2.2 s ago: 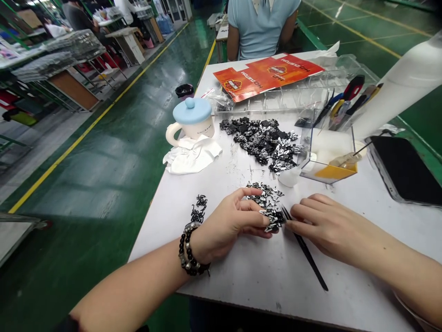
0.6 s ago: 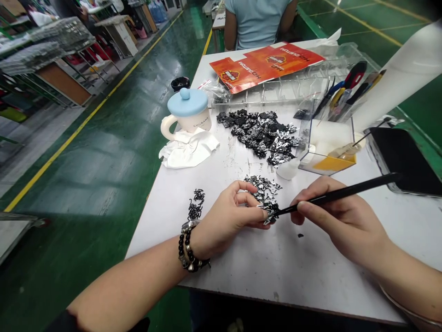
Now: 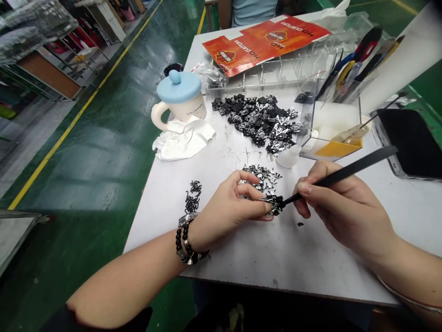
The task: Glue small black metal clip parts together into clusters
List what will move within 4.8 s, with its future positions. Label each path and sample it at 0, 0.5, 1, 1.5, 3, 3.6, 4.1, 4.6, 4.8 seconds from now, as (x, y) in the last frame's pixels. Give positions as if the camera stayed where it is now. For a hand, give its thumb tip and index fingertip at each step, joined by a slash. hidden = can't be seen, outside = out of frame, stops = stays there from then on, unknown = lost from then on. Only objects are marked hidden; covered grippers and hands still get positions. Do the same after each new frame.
black tweezers: (336, 176) (338, 174) (339, 172) (334, 173) (326, 174) (344, 173) (355, 202) (354, 195) (356, 224)
left hand: (274, 206)/(260, 184) (275, 208)/(262, 187) (273, 206)/(262, 186) (273, 206)/(262, 186) (271, 204)/(260, 188) (270, 204)/(262, 189) (264, 198)/(259, 185) (271, 202)/(258, 185) (275, 206)/(260, 187)
right hand: (301, 185)/(309, 190) (300, 186)/(310, 191) (297, 184)/(310, 191) (295, 184)/(310, 190) (291, 184)/(307, 188) (302, 181)/(315, 185) (315, 203)/(327, 202) (333, 197)/(323, 183) (311, 212)/(306, 196)

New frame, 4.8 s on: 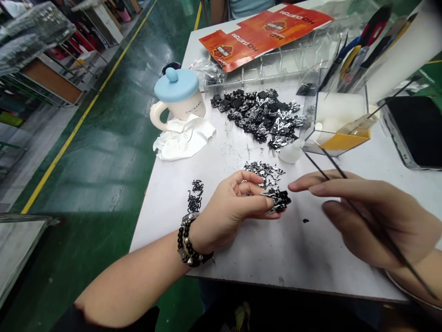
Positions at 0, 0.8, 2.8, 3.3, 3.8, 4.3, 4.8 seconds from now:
black tweezers: (366, 219) (348, 226) (238, 217) (239, 183) stops
black metal clip cluster: (278, 200) (285, 208) hidden hidden hidden (297, 250) (293, 249)
left hand: (278, 203)/(263, 184) (283, 209)/(272, 188) unknown
right hand: (317, 208)/(311, 191) (300, 217)/(301, 210) (252, 221)/(236, 222) (196, 203)/(201, 208) (273, 197)/(262, 201) (311, 195)/(307, 202) (310, 202)/(309, 210)

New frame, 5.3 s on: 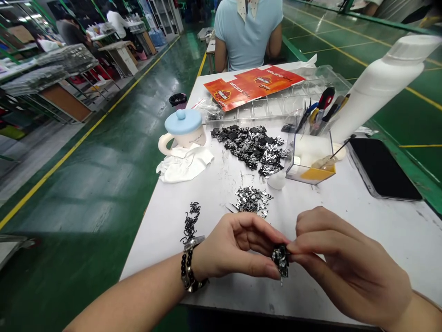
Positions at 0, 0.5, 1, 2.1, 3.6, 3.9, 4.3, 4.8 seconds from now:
black metal clip cluster: (280, 260) (281, 268) (282, 274) (284, 282) (284, 286) (283, 286) (263, 234) (253, 214)
left hand: (278, 284)/(278, 242) (276, 290)/(283, 251) (276, 295)/(281, 256) (282, 305)/(278, 268) (282, 293)/(281, 270) (276, 285)/(282, 264) (255, 225)/(270, 227) (245, 205)/(260, 208)
right hand: (302, 253)/(293, 255) (299, 265)/(286, 265) (294, 265)/(288, 266) (287, 276)/(285, 275) (291, 280)/(291, 273) (294, 283)/(289, 266) (331, 205)/(332, 207) (321, 203)/(324, 209)

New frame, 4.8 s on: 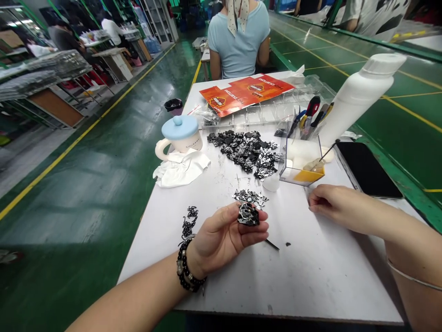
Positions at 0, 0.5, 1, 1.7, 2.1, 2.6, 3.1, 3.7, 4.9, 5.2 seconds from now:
black metal clip cluster: (249, 215) (263, 221) (266, 223) (264, 219) (261, 218) (264, 220) (263, 219) (262, 219) (260, 218) (266, 225)
small curved black metal part: (309, 207) (275, 222) (272, 222) hidden hidden hidden hidden hidden hidden hidden
left hand: (241, 207)/(255, 210) (259, 216)/(262, 214) (263, 219)/(263, 213) (262, 218)/(261, 211) (258, 215)/(260, 210) (262, 218)/(263, 211) (261, 217)/(262, 210) (260, 215)/(261, 209) (255, 212)/(264, 207) (258, 218)/(269, 211)
right hand: (313, 204)/(317, 209) (291, 228)/(278, 223) (293, 233)/(281, 231) (283, 229)/(270, 225) (285, 225)/(278, 216) (278, 223)/(273, 226) (278, 224)/(272, 224) (283, 227)/(275, 222) (272, 230)/(266, 203) (272, 233)/(267, 219)

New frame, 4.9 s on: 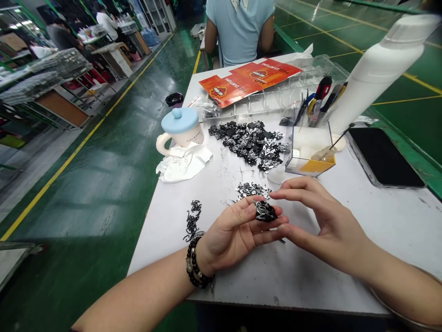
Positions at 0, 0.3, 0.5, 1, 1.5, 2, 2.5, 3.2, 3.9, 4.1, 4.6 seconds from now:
black tweezers: (282, 241) hidden hidden hidden hidden hidden hidden hidden (253, 229) (261, 248) (302, 221)
black metal clip cluster: (265, 211) (271, 218) (277, 220) (277, 230) (277, 233) (271, 231) (271, 222) (271, 222) (242, 201) (239, 197) (235, 194)
left hand: (259, 205)/(268, 200) (263, 211)/(274, 204) (268, 217)/(275, 204) (266, 235)/(283, 223) (266, 237)/(280, 230) (262, 234)/(273, 230) (265, 233)/(272, 227) (267, 232)/(271, 225) (242, 206)/(243, 200) (238, 201)/(238, 195) (234, 199)/(235, 194)
right hand: (278, 223)/(271, 196) (278, 226)/(272, 212) (282, 226)/(278, 213) (280, 234)/(276, 223) (281, 235)/(277, 228) (273, 237)/(269, 228) (269, 232)/(259, 218) (267, 234)/(258, 216) (264, 240)/(259, 243) (269, 251)/(259, 253) (287, 224)/(288, 228)

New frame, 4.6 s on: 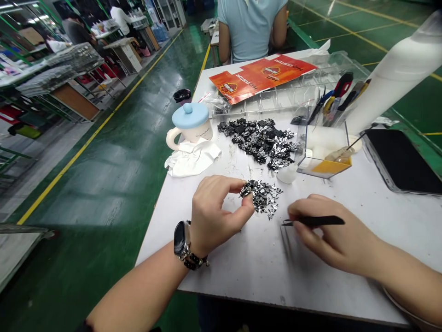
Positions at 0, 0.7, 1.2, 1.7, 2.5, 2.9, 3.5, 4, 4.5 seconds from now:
black tweezers: (314, 221) (353, 233) (348, 233) (352, 229) (329, 240) (322, 237) (320, 234) (306, 213) (306, 213)
black metal clip cluster: (247, 190) (269, 212) (272, 215) (272, 217) (286, 231) (281, 229) (275, 220) (272, 214) (277, 225)
small white glue bottle: (287, 173) (287, 173) (287, 173) (287, 173) (287, 173) (287, 173) (287, 173) (287, 173) (317, 178)
left hand: (245, 195)/(247, 190) (261, 216)/(270, 211) (265, 218)/(272, 214) (267, 221)/(275, 218) (290, 235)/(281, 223) (283, 232)/(273, 220) (277, 222)/(268, 213) (271, 218)/(264, 208) (276, 228)/(271, 218)
right hand: (298, 223)/(299, 228) (311, 231)/(325, 225) (308, 233)/(315, 228) (321, 232)/(333, 228) (293, 242)/(306, 242) (293, 243)/(294, 231) (296, 235)/(297, 228) (305, 197)/(302, 187) (311, 175)/(326, 181)

